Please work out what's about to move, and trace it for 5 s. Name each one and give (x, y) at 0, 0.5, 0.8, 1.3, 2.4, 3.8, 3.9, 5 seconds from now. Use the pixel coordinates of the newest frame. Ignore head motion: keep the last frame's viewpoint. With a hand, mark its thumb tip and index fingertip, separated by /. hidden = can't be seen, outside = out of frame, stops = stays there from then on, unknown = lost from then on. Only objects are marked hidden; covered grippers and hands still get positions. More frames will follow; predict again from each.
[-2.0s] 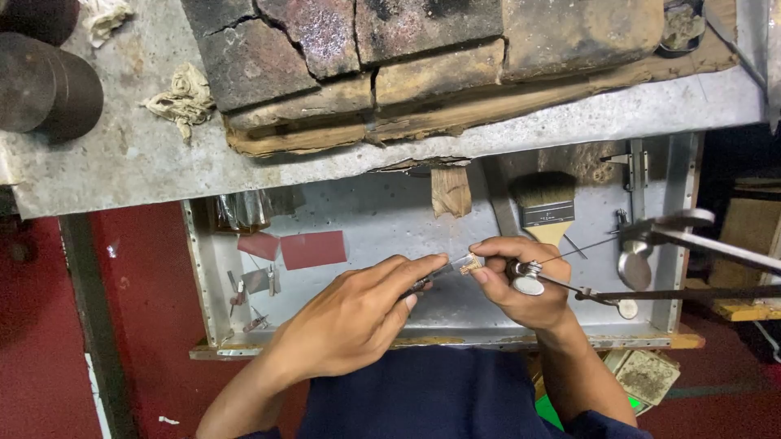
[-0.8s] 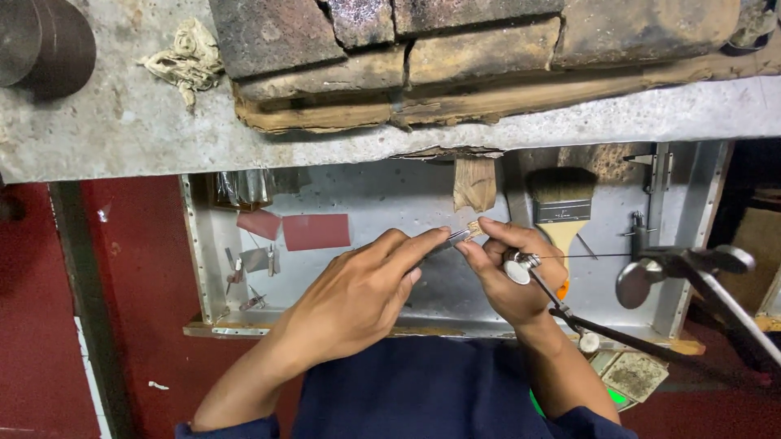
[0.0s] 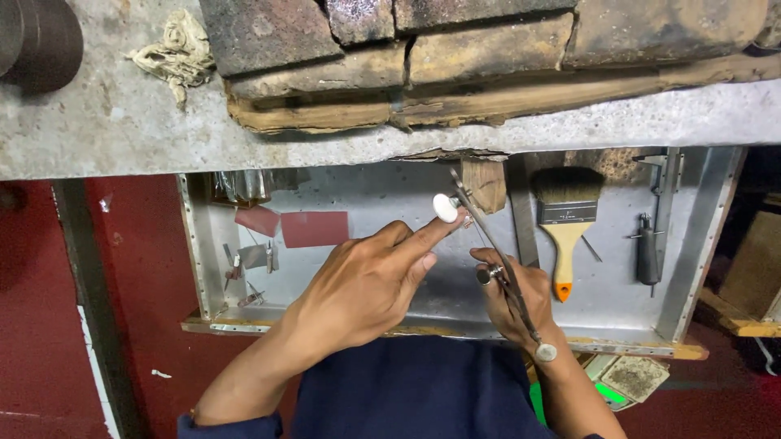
jeweler's saw: (498, 254) (535, 245) (575, 250) (513, 252) (499, 254) (489, 256) (488, 255) (520, 258)
small gold jewelry piece: (467, 219) (483, 216) (487, 212) (483, 212) (479, 211) (482, 210) (481, 209) (475, 213)
left hand: (426, 263)/(454, 214) (439, 263)/(465, 214) (436, 256)/(471, 208) (431, 251)/(463, 209) (435, 257)/(464, 206) (436, 258)/(463, 209) stops
right hand: (486, 272)/(478, 253) (506, 270)/(500, 254) (502, 269)/(502, 253) (495, 269)/(486, 252) (494, 278)/(488, 255) (489, 286)/(485, 250) stops

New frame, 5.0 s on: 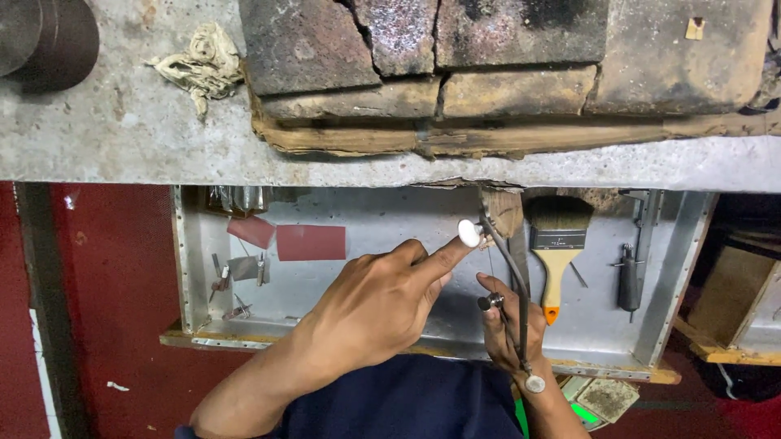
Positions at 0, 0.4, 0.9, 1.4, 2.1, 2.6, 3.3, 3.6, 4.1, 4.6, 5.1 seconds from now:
jeweler's saw: (519, 283) (520, 278) (517, 278) (518, 279) (518, 280) (517, 272) (511, 261) (510, 254) (602, 302) (519, 261) (517, 263)
right hand: (492, 311)/(487, 278) (487, 311)/(482, 278) (486, 311)/(483, 277) (488, 312)/(484, 278) (488, 313)/(484, 281) (488, 307)/(485, 280) (484, 292)/(478, 261) (482, 288)/(475, 255) (504, 300)/(505, 249) (491, 296)/(486, 266) (484, 299)/(481, 266)

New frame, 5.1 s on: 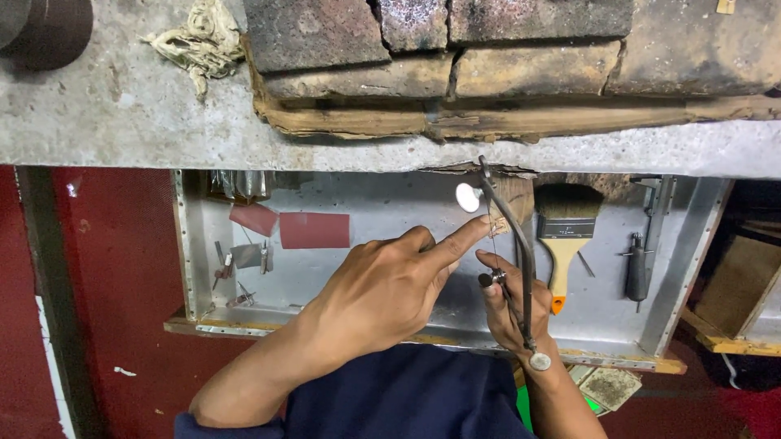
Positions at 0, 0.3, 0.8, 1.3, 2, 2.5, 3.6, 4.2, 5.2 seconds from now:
jeweler's saw: (525, 252) (651, 254) outside outside outside outside outside outside outside
small gold jewelry piece: (499, 224) (501, 226) (511, 274) (506, 331) (502, 332) (501, 333) (497, 341) stops
small dark pliers: hidden hidden hidden (452, 346) (437, 345) (442, 348) (440, 350) (438, 341) (436, 332)
left hand: (449, 270)/(483, 219) (452, 275)/(485, 222) (429, 310)/(479, 262) (504, 349)/(494, 325) (496, 342)/(471, 325) (497, 345)/(474, 328) (494, 357)/(481, 333) (492, 351)/(474, 325) (488, 345)/(471, 319)
right hand: (491, 289)/(487, 255) (510, 302)/(508, 263) (518, 279)/(512, 275) (509, 333)/(494, 334) (528, 350)/(490, 331) (517, 318)/(493, 331) (496, 346)/(503, 317) stops

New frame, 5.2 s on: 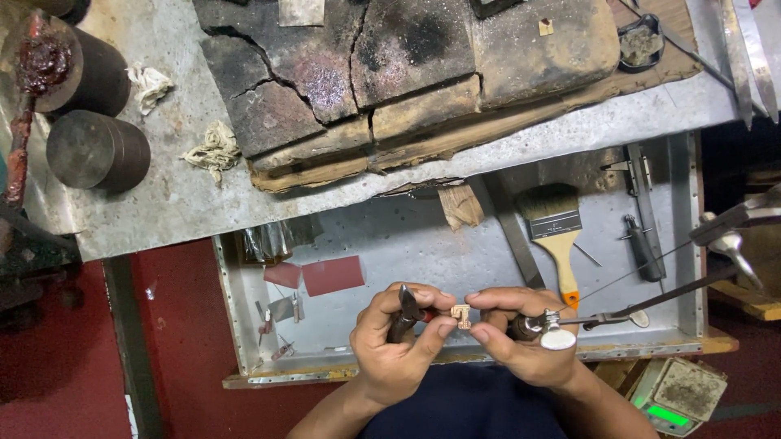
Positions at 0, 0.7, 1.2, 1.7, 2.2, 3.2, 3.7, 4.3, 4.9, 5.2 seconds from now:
jeweler's saw: (726, 273) (724, 301) (712, 271) (685, 264) (686, 254) (680, 239) (537, 279) (495, 267) stops
small gold jewelry piece: (461, 316) (470, 309) (498, 272) (494, 270) (489, 258) (465, 243) (453, 229) stops
small dark pliers: (404, 316) (421, 307) (435, 283) (438, 284) (443, 271) hidden hidden hidden hidden hidden
left hand: (451, 320)/(430, 299) (464, 314)/(451, 291) (428, 299)/(445, 260) (431, 304)/(450, 261) (425, 297)/(446, 256) (425, 287)/(437, 247) (419, 279)/(439, 230) stops
right hand: (470, 326)/(471, 298) (468, 320)/(481, 292) (495, 282)/(501, 256) (493, 277)/(495, 252) (486, 266)/(492, 244) (480, 262)/(485, 233) (492, 291)/(488, 261) (485, 299)/(482, 270) stops

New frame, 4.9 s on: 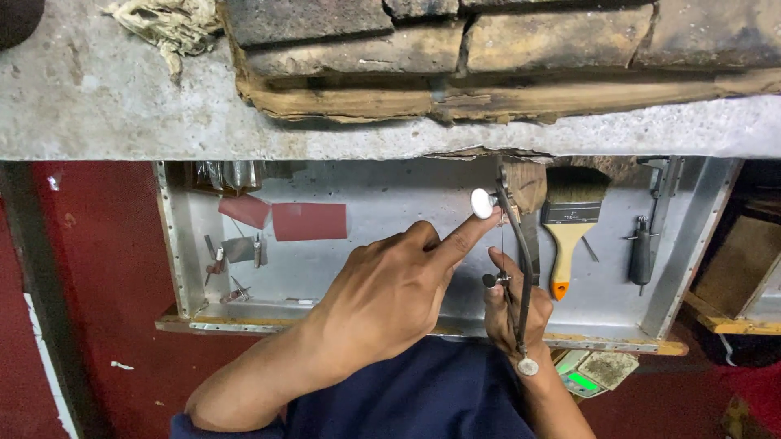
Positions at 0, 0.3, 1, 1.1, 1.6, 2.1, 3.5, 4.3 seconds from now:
jeweler's saw: (525, 256) (523, 257) (526, 245) (530, 240) (517, 266) (510, 266) (512, 245) (520, 240)
right hand: (495, 289)/(499, 254) (495, 288)/(499, 253) (495, 273)/(499, 238) (496, 274)/(500, 238) (505, 289)/(505, 257) (500, 287)/(500, 259) (493, 270)/(491, 235) (497, 262)/(494, 231)

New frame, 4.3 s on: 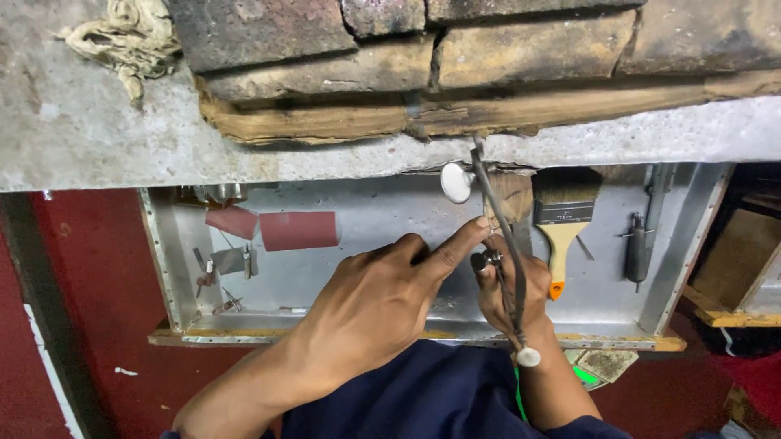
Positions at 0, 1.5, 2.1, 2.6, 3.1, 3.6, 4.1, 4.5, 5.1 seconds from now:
jeweler's saw: (512, 246) (500, 249) (498, 251) (492, 248) (521, 263) (497, 265) (505, 244) (520, 238) (516, 233)
left hand: (431, 281)/(478, 222) (442, 277)/(478, 224) (431, 278)/(474, 224) (434, 280)/(474, 225) (432, 274)/(476, 224) (433, 275)/(477, 225) (413, 285)/(478, 223) (409, 283)/(479, 222) (406, 280)/(477, 221)
right hand: (489, 270)/(486, 237) (493, 276)/(484, 241) (491, 271)/(485, 249) (487, 262)/(491, 263) (495, 273)/(493, 267) (491, 276)/(492, 278) (479, 258)/(483, 234) (479, 257)/(481, 241) (478, 251)/(482, 231)

